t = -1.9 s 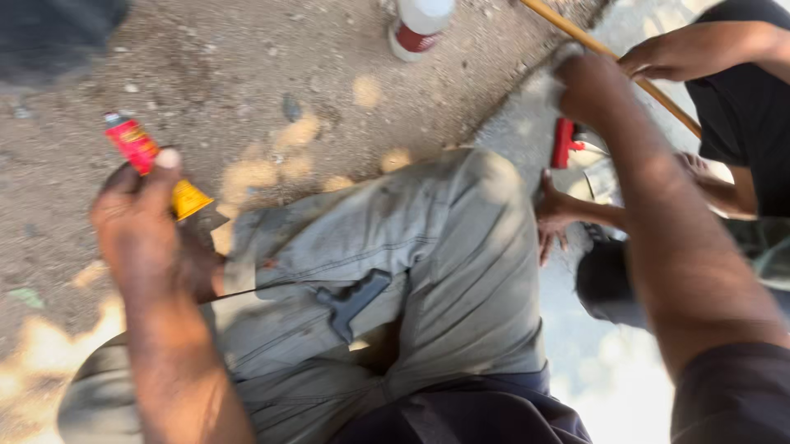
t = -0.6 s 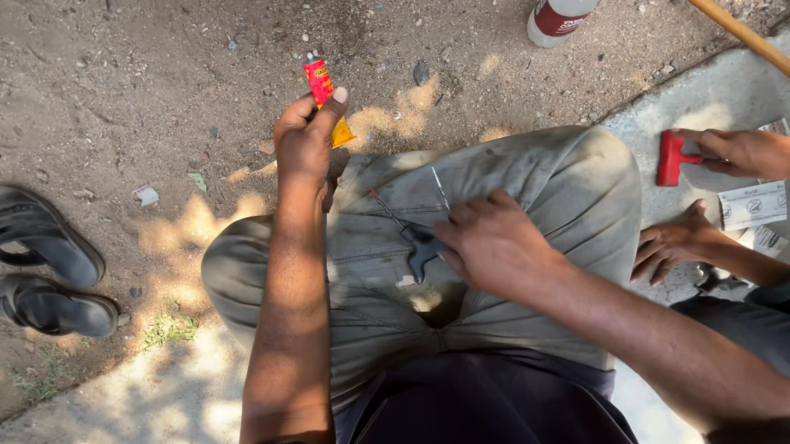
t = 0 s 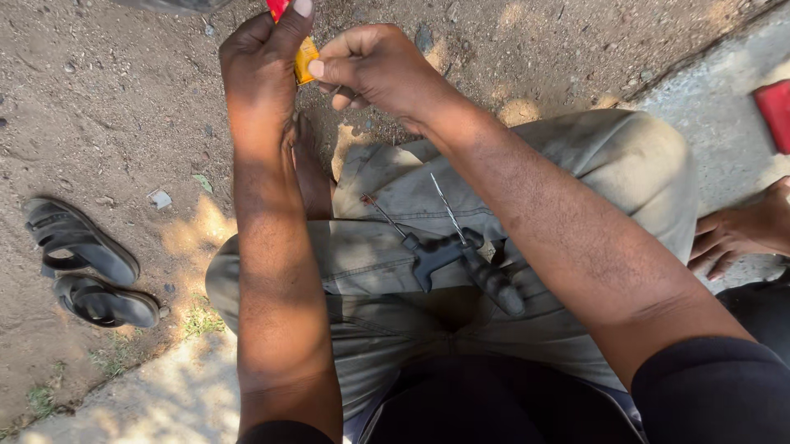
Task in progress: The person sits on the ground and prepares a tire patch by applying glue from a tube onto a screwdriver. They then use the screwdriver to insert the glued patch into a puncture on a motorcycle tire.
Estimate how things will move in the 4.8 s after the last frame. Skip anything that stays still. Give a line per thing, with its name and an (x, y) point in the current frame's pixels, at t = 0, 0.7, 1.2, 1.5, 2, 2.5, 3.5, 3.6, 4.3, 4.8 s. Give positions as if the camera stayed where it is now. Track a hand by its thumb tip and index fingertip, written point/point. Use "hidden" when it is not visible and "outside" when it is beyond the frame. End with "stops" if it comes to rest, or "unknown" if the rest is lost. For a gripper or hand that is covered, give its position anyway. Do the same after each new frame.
left hand: (300, 10)/(308, 30) (303, 7)/(310, 28) (301, 5)/(311, 28) (300, 6)/(309, 25) (300, 7)/(309, 24) (302, 8)/(311, 27) (302, 11)/(312, 29) (302, 12)/(311, 29) (301, 14)/(312, 34) (290, 25)/(302, 44)
right hand: (318, 67)/(318, 74) (318, 64)/(322, 76) (316, 62)/(325, 79) (315, 62)/(323, 78) (317, 63)/(323, 76) (317, 62)/(323, 71) (318, 65)/(320, 71) (317, 65)/(320, 72) (319, 67)/(319, 73) (307, 71)/(313, 90)

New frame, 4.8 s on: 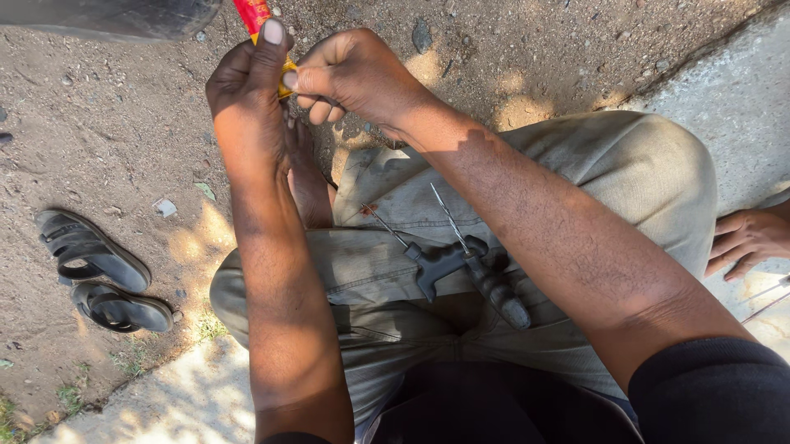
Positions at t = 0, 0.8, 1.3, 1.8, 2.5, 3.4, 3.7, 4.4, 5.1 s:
red and yellow glue tube: (264, 37) (252, 32) (245, 29) (243, 39) (242, 37) (232, 42) (230, 40) (234, 37) (133, 47)
dark gray T-handle reamer tool: (481, 271) (481, 271) (481, 271) (481, 271) (481, 271) (470, 146) outside (329, 60) (328, 72)
left hand: (268, 29)/(284, 47) (231, 36)/(254, 39) (238, 62)/(243, 39) (236, 71)/(245, 54) (237, 72)/(245, 52) (224, 74)/(234, 51) (224, 73)/(233, 52) (228, 73)/(236, 53) (110, 62)/(162, 45)
right hand: (290, 77)/(299, 95) (296, 65)/(310, 70) (281, 69)/(312, 83) (295, 70)/(315, 85) (313, 59)/(329, 62) (526, 244)/(522, 161) outside (331, 96)/(314, 23) (328, 93)/(313, 24)

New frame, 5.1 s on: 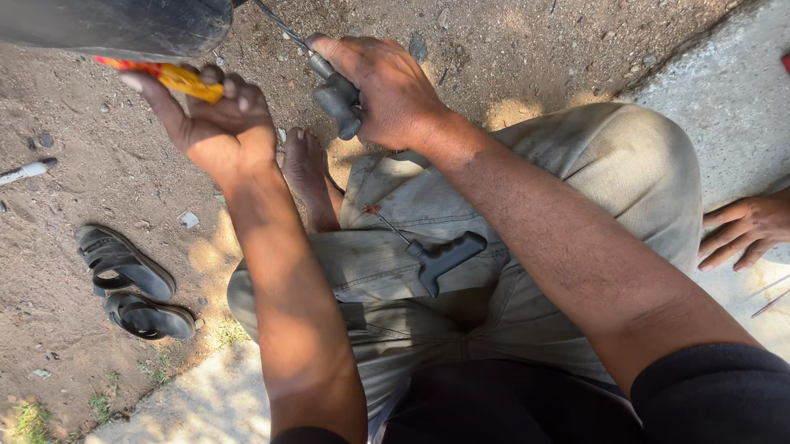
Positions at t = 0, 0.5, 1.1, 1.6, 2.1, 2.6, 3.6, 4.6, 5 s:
red and yellow glue tube: (160, 74) hidden hidden hidden hidden hidden (279, 75) (273, 54) (272, 52)
dark gray T-handle reamer tool: (332, 89) (317, 77) (322, 83) (324, 64) (301, 54) (299, 56) (387, 37) (381, 46) (380, 46)
left hand: (141, 88)/(185, 72) (137, 39)/(166, 25) (139, 34)/(157, 7) (146, 42)/(167, 6) (140, 28)/outside (133, 20)/outside (274, 101)/(297, 90) (275, 80)/(286, 84) (275, 82)/(283, 81)
right hand: (332, 106)/(316, 45) (342, 82)/(307, 26) (327, 85)/(312, 36) (287, 89)/(283, 31) (308, 30)/outside (275, 85)/(279, 56) (380, 66)/(381, 3) (377, 71)/(381, 10) (377, 71)/(380, 12)

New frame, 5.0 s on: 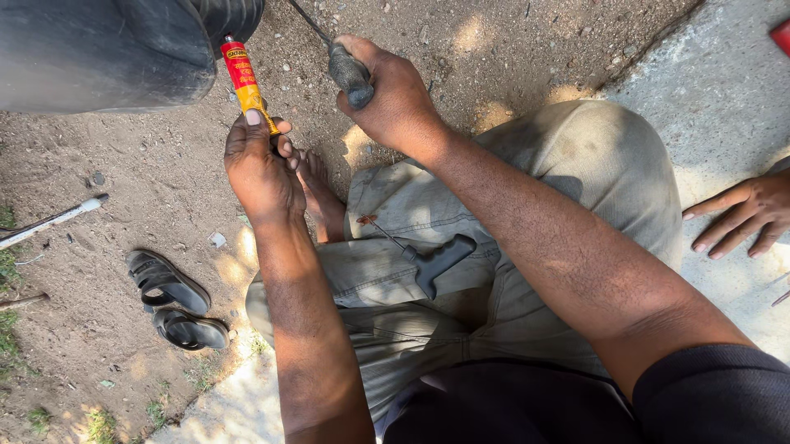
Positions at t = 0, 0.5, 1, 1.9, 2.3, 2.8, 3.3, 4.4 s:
red and yellow glue tube: (246, 86) (247, 85) (247, 86) (172, 112) hidden hidden hidden hidden
dark gray T-handle reamer tool: (348, 69) (344, 73) (332, 89) (311, 101) (299, 102) (307, 103) (280, 72) (400, 148)
left hand: (250, 114)/(260, 111) (249, 111)/(259, 108) (250, 112)/(260, 111) (151, 99)/(170, 89) (151, 94)/(182, 83) (144, 91)/(178, 77) (156, 87)/(191, 72) (165, 77)/(188, 61)
right hand: (344, 94)/(339, 40) (340, 97)/(334, 42) (329, 117)/(316, 61) (312, 111)/(296, 69) (288, 98)/(250, 48) (305, 93)/(272, 49) (257, 98)/(245, 62) (421, 162)/(384, 105)

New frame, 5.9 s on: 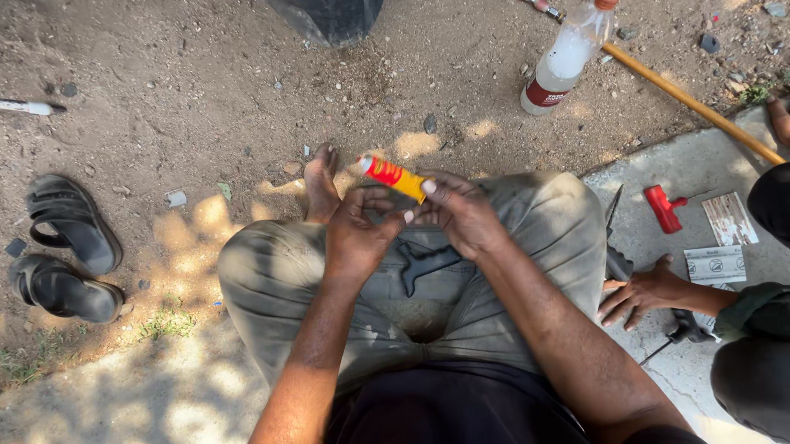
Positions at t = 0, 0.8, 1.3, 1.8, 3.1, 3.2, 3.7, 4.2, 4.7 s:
red and yellow glue tube: (397, 178) (466, 127) (446, 138) (445, 140) (452, 135) (449, 134) (434, 141) (435, 141) (443, 134)
black-handled insertion tool with patch strip: (412, 260) (415, 233) (420, 240) (422, 243) (419, 239) stops
left hand: (405, 213)/(392, 200) (423, 212)/(416, 209) (424, 216)/(427, 211) (426, 215)/(427, 209) (423, 212)/(425, 205) stops
right hand: (430, 184)/(417, 175) (499, 106)/(490, 110) (465, 116)/(464, 120) (464, 117)/(464, 119) (472, 113)/(473, 117) (473, 113)/(473, 116) (453, 123)/(454, 121) (452, 127)/(453, 125) (462, 120)/(464, 118)

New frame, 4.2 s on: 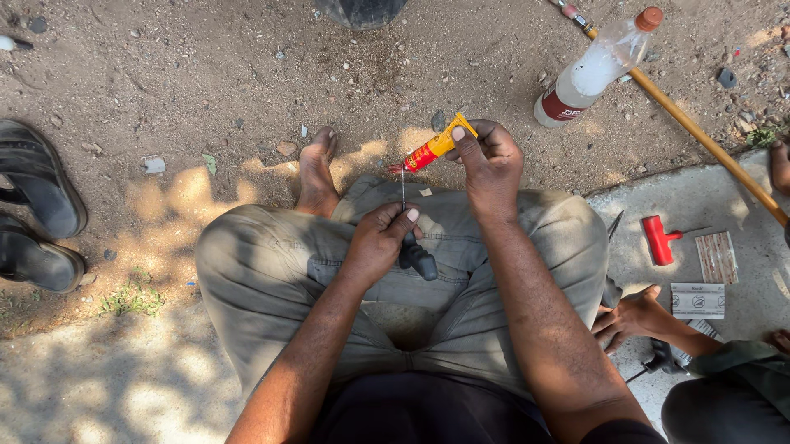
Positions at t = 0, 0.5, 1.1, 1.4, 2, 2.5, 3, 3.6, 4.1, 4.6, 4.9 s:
red and yellow glue tube: (437, 144) (447, 138) (465, 146) (443, 156) (443, 150) (443, 146) (432, 153) (431, 158) (430, 159) (429, 159) (434, 149)
black-handled insertion tool with patch strip: (409, 243) (406, 241) (317, 176) (318, 167) stops
left hand: (414, 212)/(419, 214) (412, 212)/(417, 212) (361, 185)/(366, 170) (361, 189)/(368, 169) (362, 191)/(368, 172) (362, 188)/(368, 173) (363, 189)/(369, 179) (364, 189)/(366, 180) (363, 188)/(362, 180) (359, 192)/(361, 183) (359, 193)/(362, 181)
right hand: (458, 133)/(459, 130) (469, 127)/(471, 124) (500, 123)/(497, 125) (467, 134)/(466, 132) (464, 132)/(465, 129) (463, 130)/(463, 127) (449, 139)/(452, 136) stops

